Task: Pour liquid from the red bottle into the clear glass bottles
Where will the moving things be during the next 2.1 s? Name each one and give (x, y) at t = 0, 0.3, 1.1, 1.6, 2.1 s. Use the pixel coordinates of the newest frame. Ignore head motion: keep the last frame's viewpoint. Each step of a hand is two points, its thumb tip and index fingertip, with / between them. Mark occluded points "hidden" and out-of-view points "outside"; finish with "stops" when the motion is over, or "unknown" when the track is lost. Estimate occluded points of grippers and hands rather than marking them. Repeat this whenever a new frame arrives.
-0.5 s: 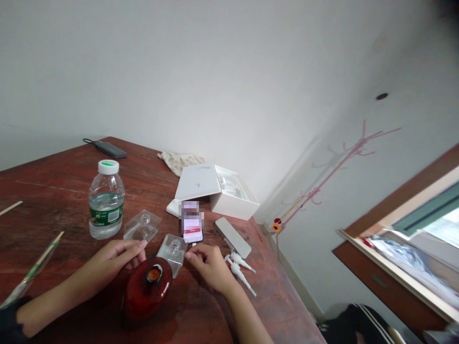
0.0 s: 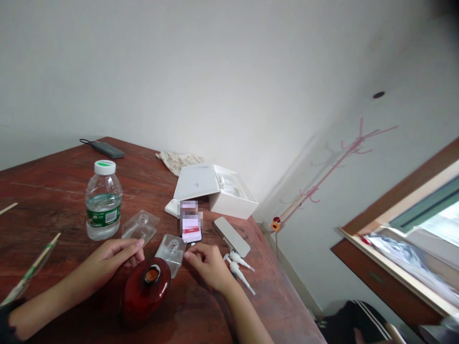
left hand: (145, 240)/(137, 263) (146, 245)/(140, 262) (139, 269)/(133, 265) (134, 260)/(128, 261) (132, 258)/(129, 263)

